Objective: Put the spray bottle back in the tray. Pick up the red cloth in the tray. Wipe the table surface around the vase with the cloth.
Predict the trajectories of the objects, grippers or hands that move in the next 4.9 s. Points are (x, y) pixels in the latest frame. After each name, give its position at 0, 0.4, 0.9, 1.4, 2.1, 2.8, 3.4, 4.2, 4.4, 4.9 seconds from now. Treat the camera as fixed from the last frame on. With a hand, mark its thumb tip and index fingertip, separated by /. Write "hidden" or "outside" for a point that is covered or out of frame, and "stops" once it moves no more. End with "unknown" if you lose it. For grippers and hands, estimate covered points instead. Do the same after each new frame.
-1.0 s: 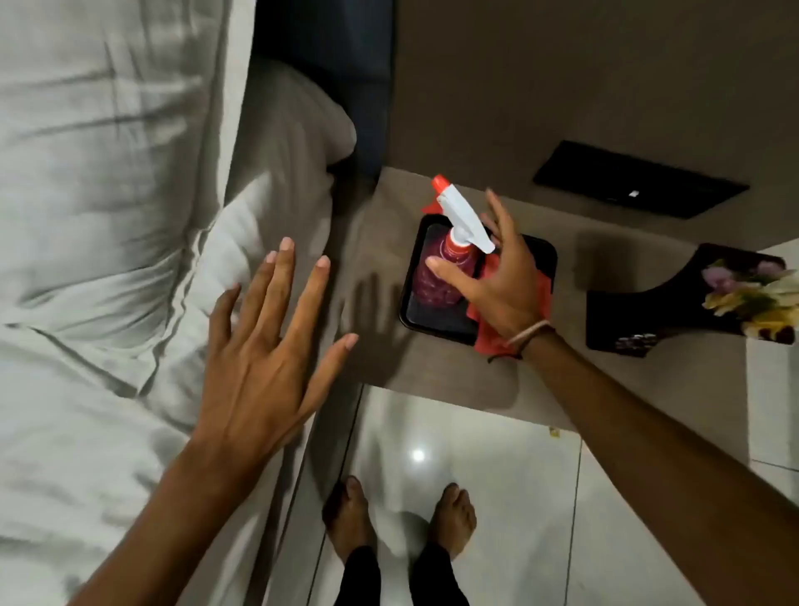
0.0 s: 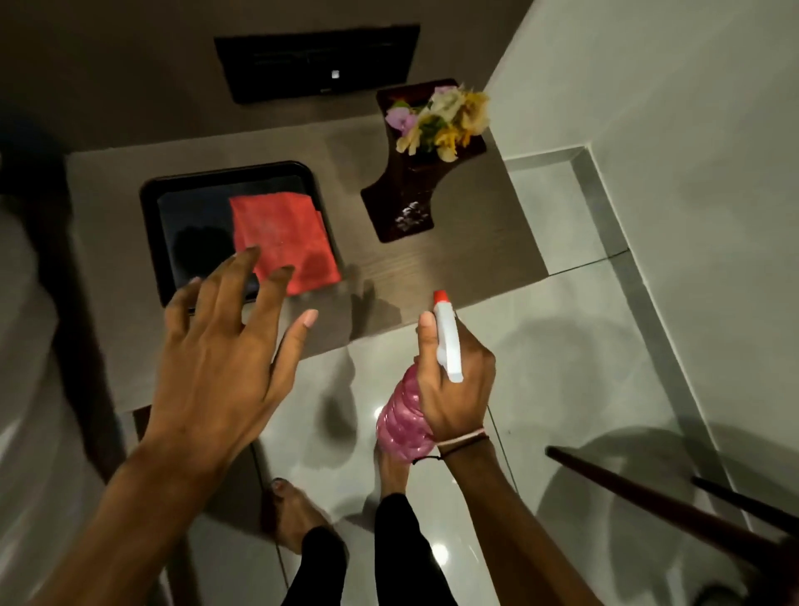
pink spray bottle with white nozzle: (422, 390) (400, 398) (222, 309) (54, 209) (255, 201) stops
red cloth: (286, 240) (286, 240) (286, 240) (286, 240) (286, 240) (290, 239) (383, 302) (471, 342) (463, 327) (471, 241)
dark wooden vase with flowers: (419, 160) (419, 160) (419, 160) (419, 160) (419, 160) (419, 160) (419, 160) (419, 160) (419, 160) (413, 128)
left hand: (303, 319)/(275, 277) (262, 327)/(233, 290) (75, 339)/(15, 285) (8, 334)/outside (231, 283)/(224, 248) (280, 236)/(260, 242) (372, 285)/(361, 269) (459, 182)/(412, 68) (466, 168)/(417, 55) (447, 92)/(429, 42)
right hand: (430, 312)/(425, 337) (408, 320)/(404, 338) (229, 227)/(260, 246) (38, 122)/(102, 137) (282, 196)/(290, 179) (332, 252)/(318, 224) (391, 289)/(368, 283) (489, 334)/(468, 325) (480, 318)/(459, 311) (477, 241)/(473, 238)

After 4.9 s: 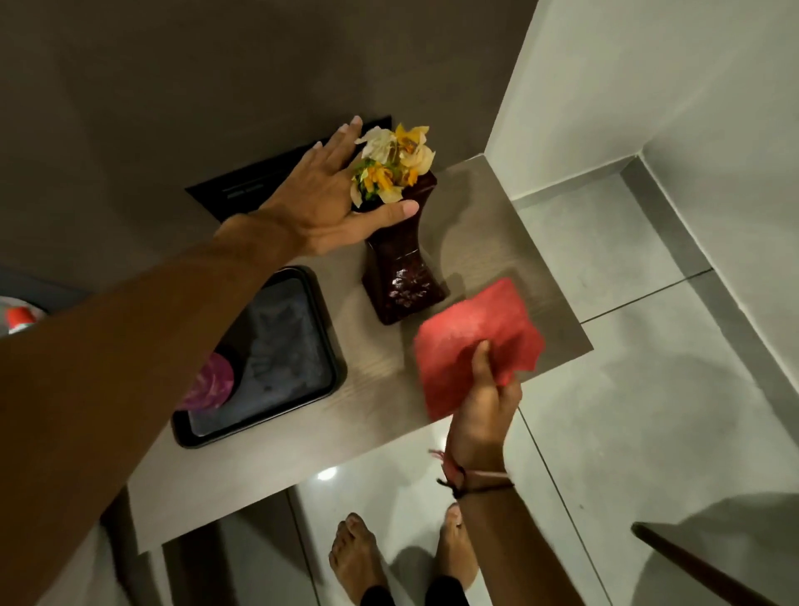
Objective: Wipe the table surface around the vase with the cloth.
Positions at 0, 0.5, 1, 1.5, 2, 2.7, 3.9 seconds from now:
red cloth: (477, 344) (408, 273) (474, 327) (418, 271) (362, 336) (438, 237) (424, 382)
dark wooden vase with flowers: (397, 225) (393, 201) (398, 229) (399, 220) (398, 227) (399, 229) (399, 255)
left hand: (409, 210)/(393, 144) (399, 187)/(397, 140) (407, 211)/(401, 154) (409, 203)/(404, 161) (408, 202)/(402, 162) (413, 209)/(406, 163) (416, 279)/(373, 174)
right hand: (482, 348)/(480, 338) (403, 292)/(415, 255) (465, 352)/(501, 320) (388, 294)/(434, 261) (354, 355)/(360, 303) (410, 259)/(441, 233) (445, 384)/(442, 365)

